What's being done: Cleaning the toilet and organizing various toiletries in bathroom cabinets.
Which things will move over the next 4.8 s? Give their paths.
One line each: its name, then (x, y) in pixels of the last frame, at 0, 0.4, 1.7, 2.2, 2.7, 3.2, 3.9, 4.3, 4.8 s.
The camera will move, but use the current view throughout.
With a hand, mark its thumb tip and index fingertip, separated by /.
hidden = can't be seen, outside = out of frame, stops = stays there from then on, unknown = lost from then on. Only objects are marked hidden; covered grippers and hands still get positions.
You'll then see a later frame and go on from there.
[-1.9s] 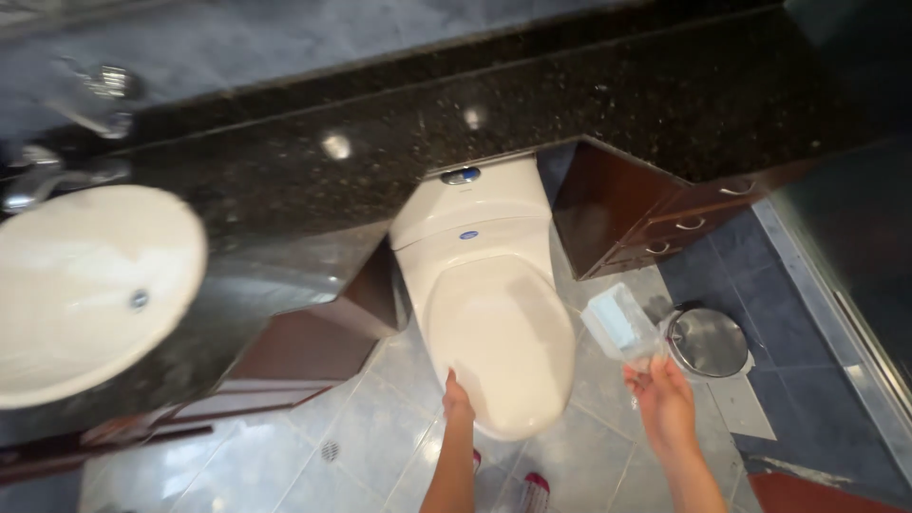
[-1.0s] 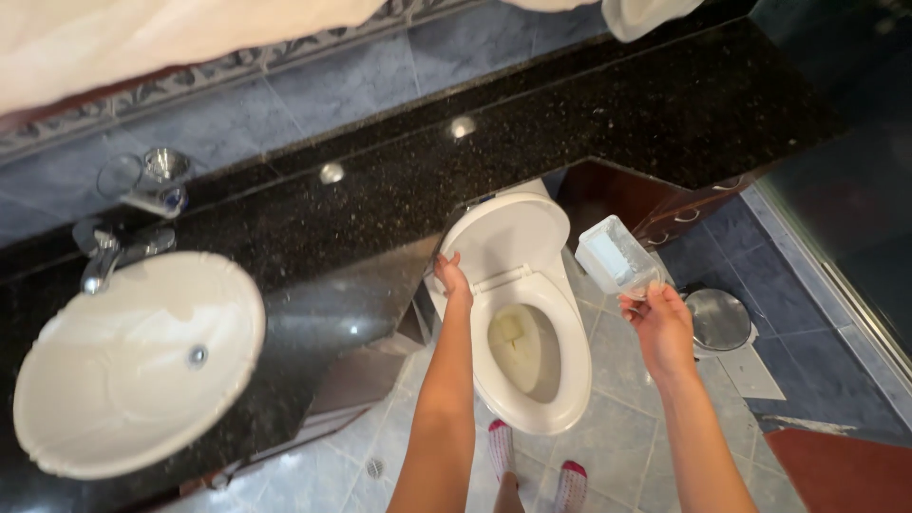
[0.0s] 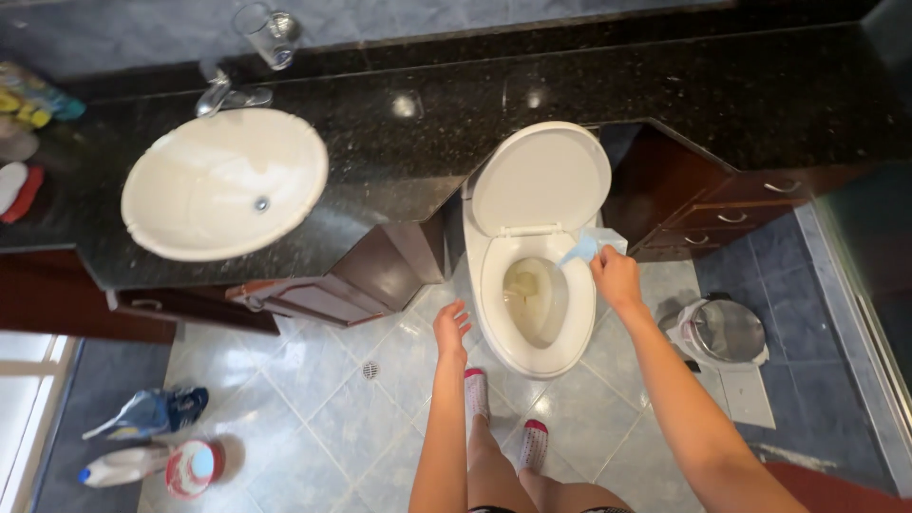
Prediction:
clear plastic scoop: (600, 244) (610, 242) (618, 221) (610, 229) (598, 212) (588, 208) (591, 211) (541, 220) (199, 397)
left hand: (455, 301)/(459, 298) (458, 308)/(463, 308) (464, 311)/(468, 311) (474, 309)/(479, 311) (476, 307)/(480, 308) (470, 306)/(474, 306) (457, 306)/(462, 307) (406, 344)/(414, 340) (186, 500)/(203, 488)
right hand: (592, 254)/(602, 261) (601, 254)/(609, 260) (609, 231)/(618, 240) (600, 245)/(609, 250) (587, 231)/(594, 233) (580, 241)/(585, 241) (589, 225)/(593, 229) (557, 243)/(552, 246) (237, 404)/(236, 411)

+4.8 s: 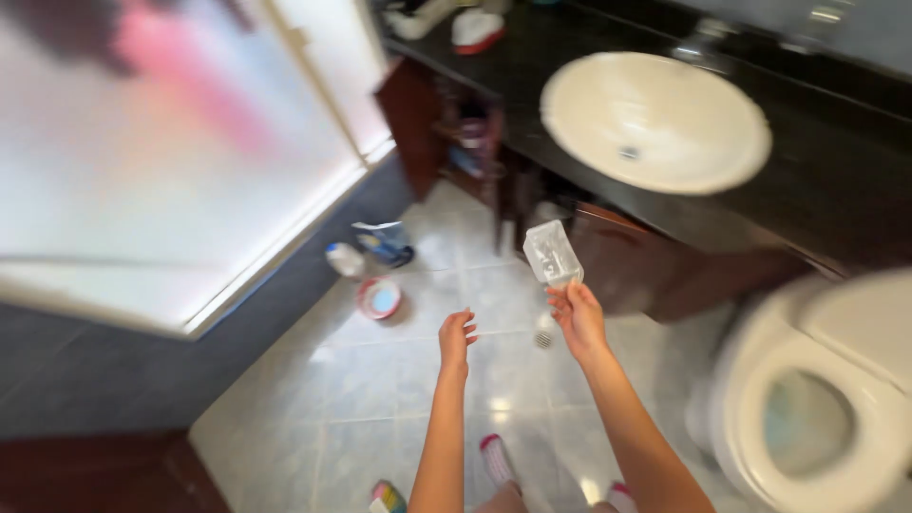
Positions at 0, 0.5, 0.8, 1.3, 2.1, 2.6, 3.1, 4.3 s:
clear plastic scoop: (551, 254) (398, 231) (404, 255) (393, 254) (377, 260) (371, 261) hidden hidden
white bleach jug: (346, 259) (346, 259) (346, 259) (346, 259) (346, 259) (346, 259) (332, 284) (347, 290)
blue jug cap: (332, 248) (332, 248) (332, 248) (332, 248) (332, 248) (332, 248) (317, 271) (317, 277)
left hand: (466, 309)/(471, 311) (297, 309)/(305, 307) (304, 322)/(312, 320) (336, 306)/(342, 307) (344, 299)/(347, 301) (338, 293)/(337, 295) (341, 280)/(340, 281) (329, 281)/(328, 270)
right hand: (573, 280)/(563, 284) (420, 243)/(416, 251) (420, 257)/(419, 265) (404, 251)/(406, 260) (381, 254)/(388, 255) (367, 259)/(369, 260) (350, 293)/(349, 285) (346, 286)/(348, 280)

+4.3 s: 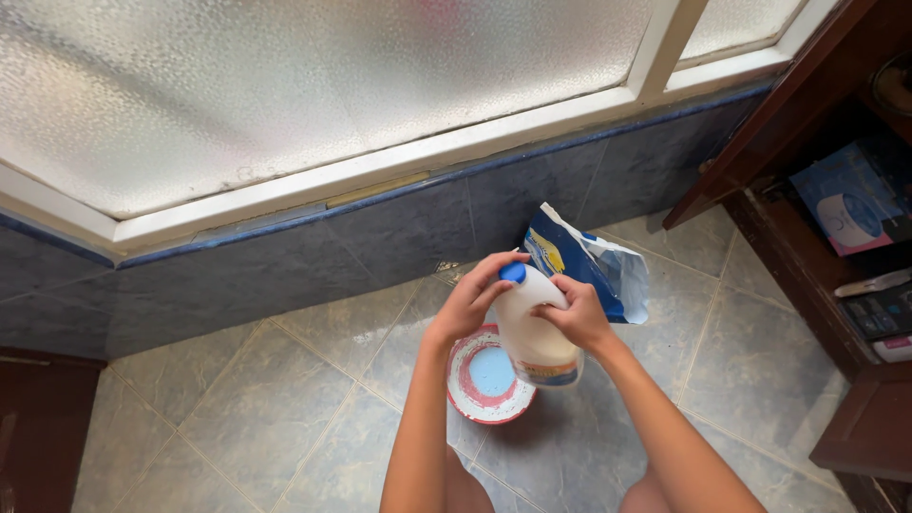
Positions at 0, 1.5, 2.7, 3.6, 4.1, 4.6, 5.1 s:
white bleach jug: (539, 328) (588, 345) hidden hidden hidden hidden hidden
blue jug cap: (513, 272) (485, 244) hidden hidden hidden hidden hidden
left hand: (512, 284)/(523, 257) (460, 236)/(484, 217) unknown
right hand: (530, 308)/(539, 295) (590, 338)/(598, 321) unknown

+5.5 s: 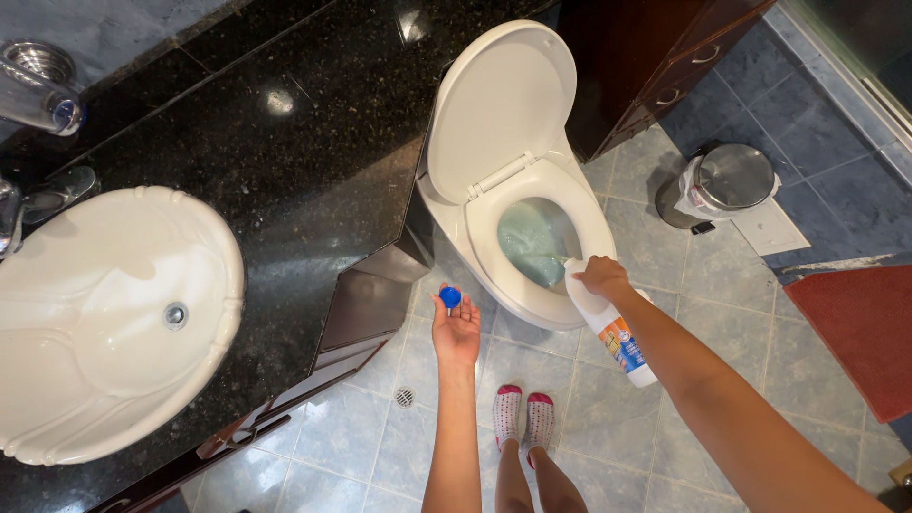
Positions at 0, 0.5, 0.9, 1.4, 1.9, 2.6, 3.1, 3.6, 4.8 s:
white bleach jug: (611, 322) (610, 321) (597, 300) (560, 272) (439, 304) outside outside outside outside
blue jug cap: (450, 296) (446, 302) (442, 303) (439, 295) (361, 349) outside outside outside outside
left hand: (431, 297)/(443, 284) (428, 302)/(440, 289) (425, 305)/(434, 292) (427, 296)/(432, 284) (384, 337)/(362, 310) outside outside outside outside
right hand: (570, 276)/(594, 270) (568, 273)/(592, 271) (565, 251)/(591, 245) (560, 246)/(582, 244) (424, 335)/(432, 304) outside outside outside outside

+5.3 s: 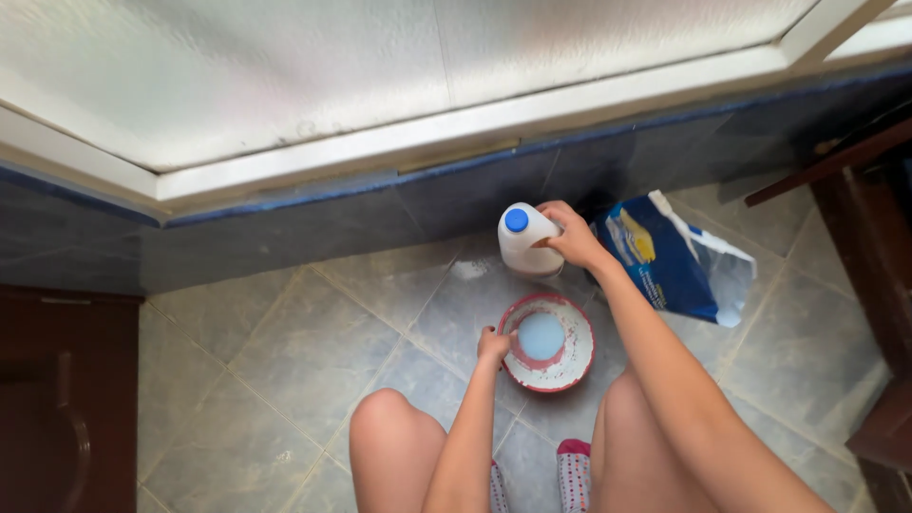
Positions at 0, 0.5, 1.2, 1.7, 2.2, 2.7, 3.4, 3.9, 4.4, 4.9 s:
white bleach jug: (530, 241) (531, 243) (553, 267) (553, 267) (553, 267) (553, 267) hidden hidden hidden hidden
blue jug cap: (516, 219) (533, 218) (603, 253) (603, 253) (603, 253) hidden hidden hidden hidden hidden
worn red and white bowl: (544, 342) (533, 332) (809, 393) hidden hidden hidden hidden hidden hidden hidden
left hand: (517, 332)/(492, 327) (503, 343)/(507, 330) (663, 382)/(656, 323) unknown
right hand: (535, 245)/(537, 223) (541, 244)/(546, 218) outside/(902, 301) unknown

